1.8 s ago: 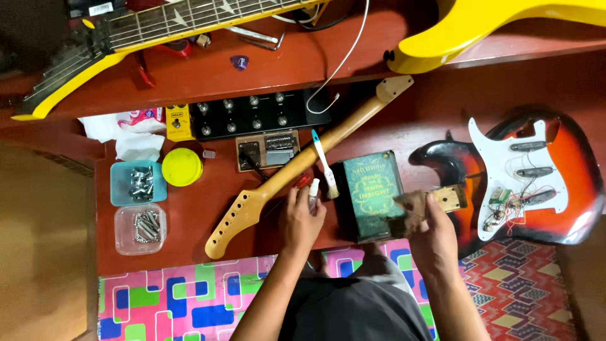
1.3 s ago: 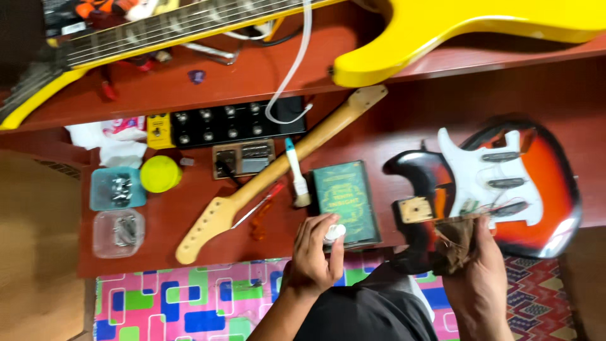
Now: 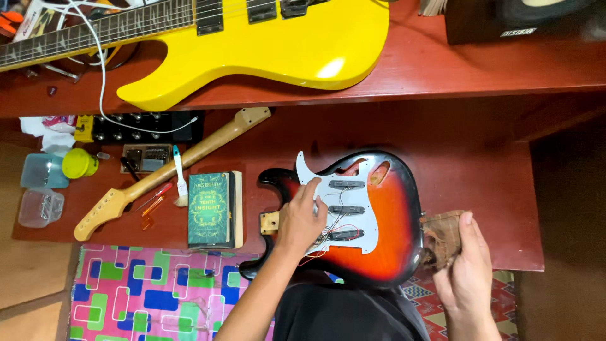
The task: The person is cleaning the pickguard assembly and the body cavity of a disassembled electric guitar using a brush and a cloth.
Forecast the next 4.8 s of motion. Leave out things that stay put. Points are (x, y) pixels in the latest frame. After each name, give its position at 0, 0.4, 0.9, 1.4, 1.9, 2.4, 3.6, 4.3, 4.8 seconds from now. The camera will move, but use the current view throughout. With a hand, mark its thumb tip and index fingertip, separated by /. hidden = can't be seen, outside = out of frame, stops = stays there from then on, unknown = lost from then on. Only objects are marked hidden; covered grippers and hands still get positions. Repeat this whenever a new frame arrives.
brown cleaning cloth: (441, 239) (460, 240) (475, 240) (438, 240) (443, 254) (288, 169) (300, 176) (304, 186) (304, 198)
small white spray bottle: (315, 206) hidden hidden hidden hidden (252, 198) (249, 179) stops
white pickguard with pickups and wiring: (339, 208) (339, 208) (339, 208) (339, 208) (339, 208) (339, 208) (326, 214) stops
left hand: (318, 199)/(319, 180) (366, 197)/(367, 178) (371, 233)/(374, 216) (291, 275)/(293, 251) (328, 219)/(333, 202) (248, 202)/(249, 185) (281, 203)/(284, 192) (298, 209)/(302, 199) (292, 198)/(301, 198)
right hand: (468, 214)/(453, 218) (490, 217)/(476, 219) (505, 218)/(492, 224) (464, 216)/(452, 222) (474, 235)/(461, 239) (290, 169)/(292, 169) (297, 197)/(305, 198) (304, 209)/(312, 211) (307, 219)/(317, 224)

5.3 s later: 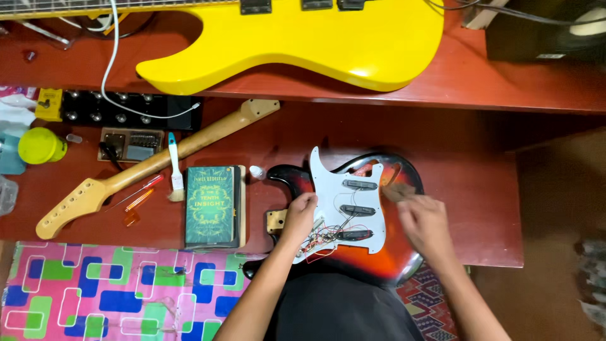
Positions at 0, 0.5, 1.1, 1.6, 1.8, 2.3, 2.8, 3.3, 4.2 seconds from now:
brown cleaning cloth: (398, 193) (377, 198) (363, 200) (399, 223) (394, 219) (368, 223) (394, 236) (387, 241) (334, 246)
white pickguard with pickups and wiring: (344, 209) (342, 208) (338, 205) (341, 209) (343, 210) (339, 207) (341, 209) (345, 206) (329, 205)
left hand: (314, 195)/(318, 195) (315, 198)/(317, 192) (312, 198)/(314, 192) (314, 198)/(315, 193) (315, 201)/(316, 194) (312, 197)/(314, 192) (313, 198)/(315, 192) (303, 212)/(307, 190) (311, 231)/(306, 230)
right hand: (401, 206)/(396, 209) (385, 221)/(373, 202) (366, 217)/(356, 205) (396, 257)/(385, 238) (393, 252)/(383, 235) (379, 242)/(365, 231) (394, 268)/(384, 253) (366, 261)/(369, 245) (302, 263)/(306, 242)

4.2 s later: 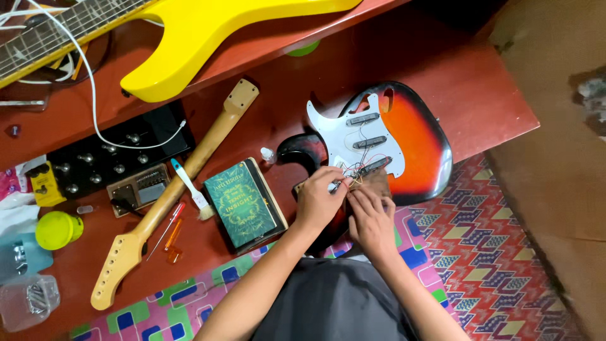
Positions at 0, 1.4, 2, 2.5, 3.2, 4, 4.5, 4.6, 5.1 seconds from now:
brown cleaning cloth: (374, 186) (313, 189) (313, 176) (332, 149) (328, 140) (341, 103) (395, 109) (395, 127) (386, 127)
white pickguard with pickups and wiring: (354, 148) (345, 148) (347, 149) (341, 151) (345, 148) (356, 146) (357, 150) (357, 150) (358, 146)
left hand: (350, 179)/(344, 181) (318, 218)/(310, 211) (331, 208)/(330, 203) (329, 207)/(327, 202) (324, 209)/(323, 202) (325, 207)/(323, 202) (324, 210)/(323, 206) (324, 212)/(322, 207) (328, 208)/(325, 200)
right hand: (353, 215)/(348, 195) (322, 209)/(321, 206) (328, 173)/(330, 175) (340, 168)/(343, 164) (335, 164)/(342, 158) (356, 102)/(348, 103) (402, 121)/(399, 119) (404, 132)/(400, 133) (409, 140)/(386, 129)

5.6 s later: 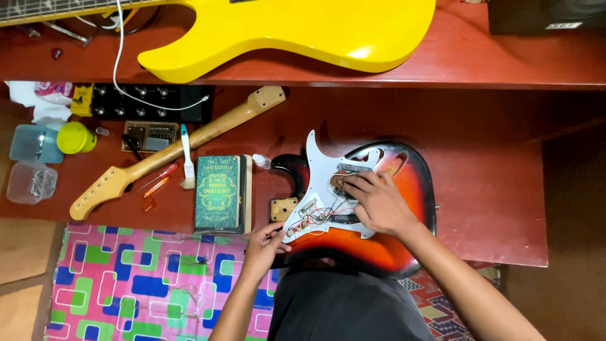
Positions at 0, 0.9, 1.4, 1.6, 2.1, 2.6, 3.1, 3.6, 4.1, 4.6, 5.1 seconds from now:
brown cleaning cloth: (343, 183) (354, 211) (355, 212) (374, 221) (401, 208) (348, 225) (318, 227) (278, 251) (272, 235) (276, 224) (293, 185)
white pickguard with pickups and wiring: (336, 190) (336, 193) (337, 193) (337, 195) (333, 192) (333, 189) (329, 188) (325, 192) (319, 190) stops
left hand: (283, 231)/(284, 222) (283, 231)/(285, 223) (285, 233)/(287, 224) (284, 235)/(286, 225) (283, 239)/(277, 212) (303, 229)/(308, 225) (306, 222)/(304, 217) (296, 227)/(302, 216) (269, 218)/(275, 210) (276, 227)/(286, 222) (284, 229)/(291, 219)
right hand: (359, 204)/(343, 187) (370, 230)/(352, 215) (366, 224)/(357, 218) (386, 247)/(374, 232) (415, 219)/(412, 214) (337, 241)/(339, 234) (309, 240)/(311, 230) (264, 264)/(266, 256) (270, 248)/(272, 242) (274, 230)/(277, 225) (298, 196)/(301, 197)

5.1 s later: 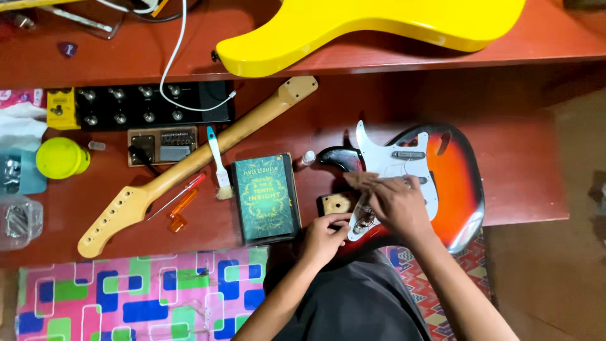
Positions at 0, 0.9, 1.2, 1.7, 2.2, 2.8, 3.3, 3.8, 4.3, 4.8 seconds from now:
brown cleaning cloth: (361, 182) (356, 141) (370, 170) (363, 173) (374, 174) (440, 116) (424, 140) (433, 163) (429, 163) (492, 159)
white pickguard with pickups and wiring: (392, 179) (397, 180) (405, 182) (406, 181) (406, 182) (415, 179) stops
right hand: (371, 192)/(369, 192) (374, 156)/(361, 138) (384, 187)/(375, 177) (384, 189)/(373, 179) (385, 190)/(378, 186) (462, 124)/(453, 124) (442, 152)/(435, 152) (435, 180)/(426, 175) (427, 179)/(420, 173) (509, 164)/(502, 163)

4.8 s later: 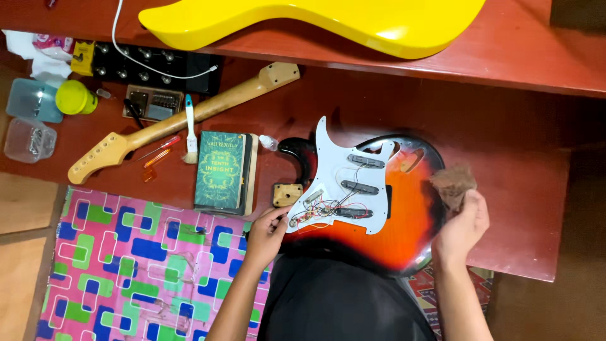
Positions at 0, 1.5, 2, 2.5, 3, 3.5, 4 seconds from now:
brown cleaning cloth: (453, 184) (401, 205) (391, 220) (367, 221) (331, 222) (285, 235) (283, 248)
white pickguard with pickups and wiring: (345, 182) (348, 183) (355, 185) (333, 185) (318, 187) (302, 188) (288, 190)
left hand: (287, 221)/(293, 206) (290, 221)/(295, 208) (301, 224)/(318, 213) (312, 214)/(307, 210) (311, 207)/(302, 204) (295, 216)/(304, 201) (265, 217)/(273, 208)
right hand: (470, 194)/(462, 191) (390, 222)/(389, 209) (369, 238)/(380, 222) (353, 232)/(354, 222) (317, 231)/(319, 222) (275, 249)/(276, 239) (293, 276)/(300, 259)

